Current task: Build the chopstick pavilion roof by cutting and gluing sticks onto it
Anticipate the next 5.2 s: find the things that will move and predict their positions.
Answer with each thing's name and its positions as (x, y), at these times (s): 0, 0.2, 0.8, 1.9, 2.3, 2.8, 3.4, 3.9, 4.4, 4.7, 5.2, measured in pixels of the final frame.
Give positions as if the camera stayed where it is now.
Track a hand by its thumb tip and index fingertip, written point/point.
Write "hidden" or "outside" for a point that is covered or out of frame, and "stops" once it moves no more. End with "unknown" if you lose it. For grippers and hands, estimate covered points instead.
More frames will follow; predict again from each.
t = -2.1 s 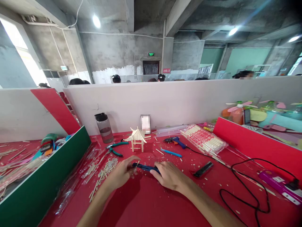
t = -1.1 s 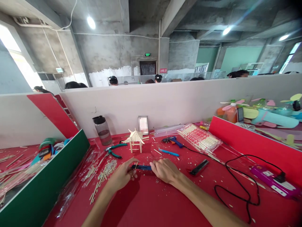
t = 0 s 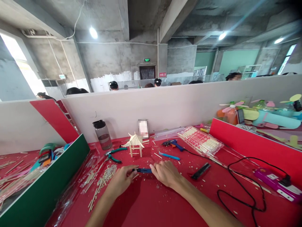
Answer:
short wooden stick piece: (137, 170) (137, 169) (136, 165) (147, 170) (141, 149) (138, 145) stops
wooden stick offcut: (135, 177) (138, 185) (138, 185) (138, 185) (138, 185) hidden hidden hidden hidden hidden hidden
left hand: (137, 170)/(141, 169) (135, 170)/(140, 169) (135, 164)/(136, 167) (146, 170)/(147, 172) (140, 150)/(141, 153) (138, 146)/(139, 149) (138, 146)/(139, 150) (137, 146)/(138, 149) stops
right hand: (152, 165)/(158, 171) (152, 165)/(157, 172) (148, 173)/(153, 166) (147, 167)/(149, 170) (142, 147)/(143, 149) (143, 138)/(142, 138) (142, 141)/(139, 140) (141, 139)/(138, 140) (141, 140)/(138, 141) (140, 139)/(138, 141) (138, 140)/(139, 141)

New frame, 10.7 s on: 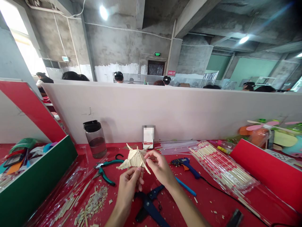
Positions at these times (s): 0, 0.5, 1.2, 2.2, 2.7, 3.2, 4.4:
short wooden stick piece: (141, 166) (141, 166) (141, 165) (141, 165) (142, 166) (143, 165) (145, 171)
blue hot glue gun: (184, 163) (184, 163) (184, 161) (178, 145) (158, 159) (175, 144) (166, 167)
left hand: (143, 166)/(145, 172) (143, 165)/(144, 170) (143, 165)/(144, 169) (142, 166)/(144, 170) (143, 166)/(145, 171) (145, 166)/(147, 171) (147, 171)/(147, 179)
right hand: (147, 159)/(145, 159) (163, 154)/(160, 155) (184, 167)/(186, 168) (175, 156)/(175, 157) (148, 170)/(150, 166) (174, 151)/(166, 146) (160, 172)/(170, 173)

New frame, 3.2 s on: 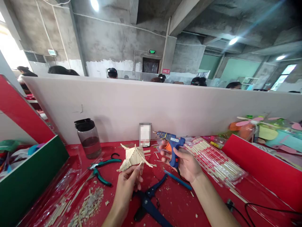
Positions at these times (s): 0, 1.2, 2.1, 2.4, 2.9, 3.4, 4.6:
blue hot glue gun: (173, 141) (164, 165) (161, 165) (161, 165) (162, 163) (165, 159) (169, 150)
left hand: (142, 165)/(144, 170) (144, 170)/(145, 177) stops
right hand: (172, 148)/(164, 144) (158, 170)/(168, 170) (158, 170)/(168, 172) (158, 171)/(165, 171) (158, 169)/(164, 169) (162, 162)/(168, 166) (170, 152)/(171, 164)

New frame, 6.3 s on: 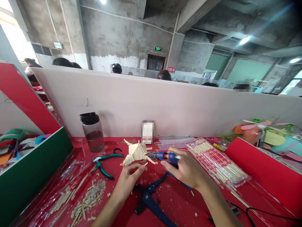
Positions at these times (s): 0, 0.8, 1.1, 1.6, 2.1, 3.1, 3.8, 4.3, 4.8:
blue hot glue gun: (166, 156) (165, 158) (164, 157) (165, 157) (166, 157) (168, 155) (170, 153) (171, 149) (167, 153)
right hand: (162, 161)/(170, 165) (161, 164)/(167, 166) (160, 161)/(167, 165) (162, 161)/(170, 165) (162, 162)/(170, 165) (163, 158)/(169, 163) (166, 156)/(170, 162) (169, 151)/(174, 164) (164, 155)/(165, 160)

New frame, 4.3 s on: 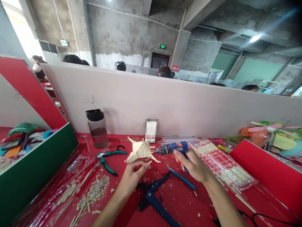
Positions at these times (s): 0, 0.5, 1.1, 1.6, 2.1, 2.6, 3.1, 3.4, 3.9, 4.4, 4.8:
blue hot glue gun: (176, 148) (172, 152) (169, 153) (169, 155) (167, 157) (168, 157) (167, 158) (165, 160) (168, 158) stops
right hand: (174, 150)/(179, 163) (168, 154)/(169, 159) (167, 157)/(173, 163) (166, 158)/(173, 164) (164, 161)/(172, 165) (166, 162)/(174, 166) (164, 161)/(172, 165) (163, 164)/(171, 168) (166, 162)/(175, 166) stops

